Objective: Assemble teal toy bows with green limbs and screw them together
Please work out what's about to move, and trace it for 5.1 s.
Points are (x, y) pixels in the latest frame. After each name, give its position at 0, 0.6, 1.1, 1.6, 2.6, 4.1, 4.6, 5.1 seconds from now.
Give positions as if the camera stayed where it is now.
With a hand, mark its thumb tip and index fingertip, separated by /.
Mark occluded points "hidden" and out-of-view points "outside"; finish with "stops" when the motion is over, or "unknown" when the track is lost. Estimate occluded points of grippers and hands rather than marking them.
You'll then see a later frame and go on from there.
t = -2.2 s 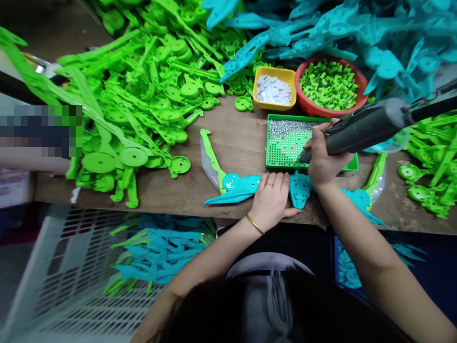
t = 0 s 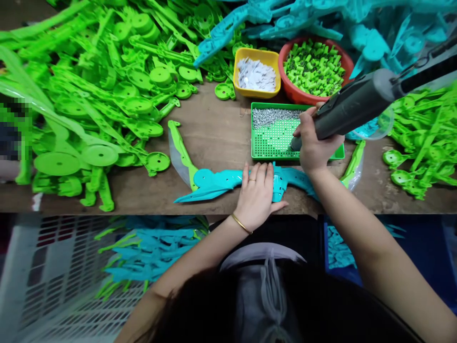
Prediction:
teal toy bow with green limbs: (278, 183) (276, 183) (271, 184) (261, 179) (264, 179) (261, 184) (260, 178) (263, 178)
gray electric screwdriver: (351, 107) (388, 149) (405, 136) (360, 109) (374, 146) hidden (413, 99) (383, 111)
left hand: (287, 201)/(274, 165) (283, 197)/(272, 167) (280, 199)/(267, 168) (292, 193)/(281, 170) (290, 187)/(275, 166) (307, 202)/(294, 174) (308, 193)/(300, 156) (320, 208)/(320, 181)
right hand: (302, 116)/(312, 109) (329, 154)/(356, 135) (344, 134)/(365, 116) (315, 113)/(323, 108) (317, 150)/(335, 130) unknown

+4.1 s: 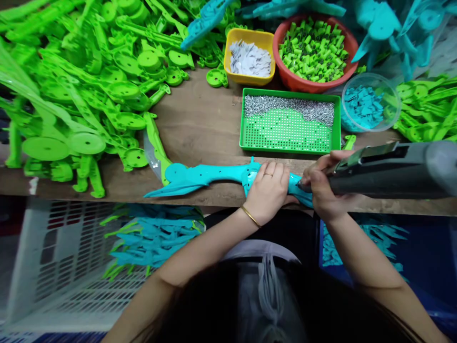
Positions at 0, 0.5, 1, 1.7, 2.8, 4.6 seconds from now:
gray electric screwdriver: hidden (418, 78) (383, 95) (440, 149) (406, 97) hidden
left hand: (298, 198)/(287, 168) (301, 189)/(293, 149) (312, 204)/(313, 176) (314, 193)/(315, 178) (326, 200)/(321, 208) (324, 189)/(316, 205)

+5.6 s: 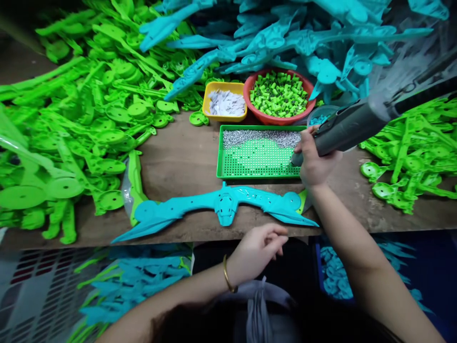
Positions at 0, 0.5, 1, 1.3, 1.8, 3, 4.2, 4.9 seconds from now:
gray electric screwdriver: (346, 128) (427, 217) (371, 209) (365, 166) (348, 126) (408, 130) outside (423, 150)
left hand: (287, 234)/(287, 232) (304, 220)/(291, 189) (301, 213)/(290, 189) (303, 220)/(290, 191) (304, 232)/(288, 195) (308, 233)/(306, 202) (310, 243)/(302, 211) (309, 247)/(304, 212)
right hand: (303, 135)/(304, 135) (353, 190)/(374, 172) (313, 207)/(325, 191) (317, 183)/(336, 157) (305, 146)/(313, 137) (337, 154)/(354, 140) (391, 137)/(401, 135) (372, 139)/(394, 129)

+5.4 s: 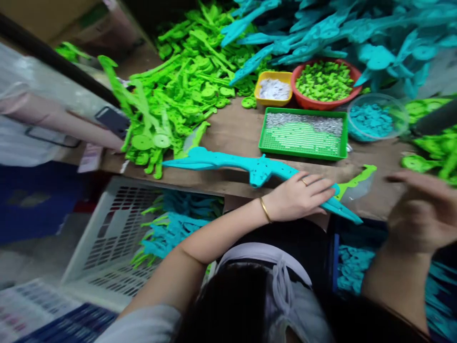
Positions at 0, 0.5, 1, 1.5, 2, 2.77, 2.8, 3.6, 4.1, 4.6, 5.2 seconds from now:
teal toy bow with green limbs: (260, 170) (277, 149) (288, 146) (337, 170) (353, 180) (338, 168) (339, 169) (356, 166) (346, 180) (317, 172) (307, 149)
left hand: (326, 212)/(331, 193) (374, 200)/(387, 188) (186, 95)/(184, 92) (212, 154)/(207, 138) (235, 181)/(232, 169) (231, 167)/(219, 126) (233, 166)/(221, 128) (224, 185)/(247, 172) (228, 183)/(229, 174) (227, 154)/(225, 149) (401, 191)/(420, 154)
right hand: (388, 210)/(398, 184) (381, 210)/(397, 196) (404, 196)/(408, 186) (356, 182)/(363, 155) (251, 174)/(244, 159) (259, 144)/(245, 136) (258, 146)/(244, 137) (248, 140)/(260, 138) (231, 178)/(232, 158) outside (413, 193)/(416, 175)

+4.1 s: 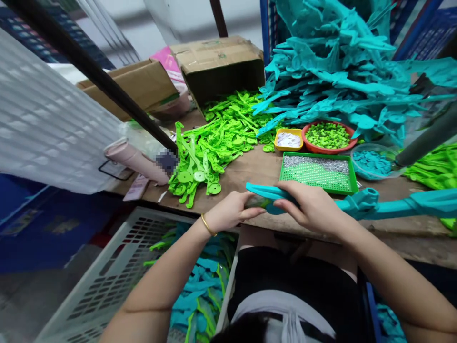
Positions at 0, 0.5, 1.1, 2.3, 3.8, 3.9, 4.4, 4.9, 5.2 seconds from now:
teal toy bow with green limbs: (361, 204) (333, 203) (325, 181) (319, 159) (296, 189) (300, 195) (317, 198) (337, 209) (375, 223)
left hand: (263, 208)/(261, 202) (256, 186)/(253, 183) (410, 215)/(414, 185) (381, 179)/(366, 170) (349, 224)/(343, 211) (348, 225)/(345, 213) (249, 162)/(233, 147) (264, 190)/(256, 186) (271, 205)/(265, 194)
right hand: (271, 202)/(268, 189) outside (427, 220)/(424, 205) (409, 229)/(386, 200) unknown

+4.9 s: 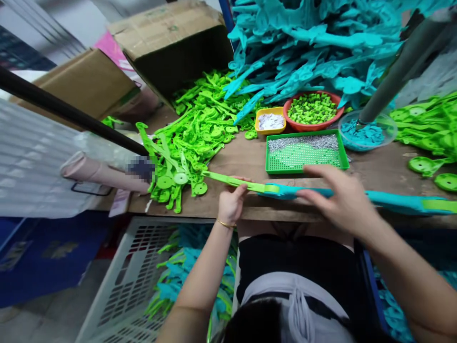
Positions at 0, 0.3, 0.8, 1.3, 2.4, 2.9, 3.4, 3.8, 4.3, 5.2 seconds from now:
teal toy bow with green limbs: (327, 194) (368, 204) (351, 201) (336, 195) (288, 196) (193, 211) (188, 211) (205, 207) (217, 214) (177, 254)
left hand: (248, 183)/(240, 180) (258, 199)/(251, 187) (245, 199)/(243, 185) (237, 198)/(235, 183) (271, 211)/(275, 191) (198, 215)/(186, 206) (191, 216)/(178, 207) (212, 209)/(197, 197) (221, 216)/(192, 201) (176, 260)/(158, 252)
right hand: (298, 192)/(301, 170) (264, 199)/(264, 194) (253, 196)/(251, 193) (242, 195)/(242, 194) (320, 208)/(302, 196) unknown

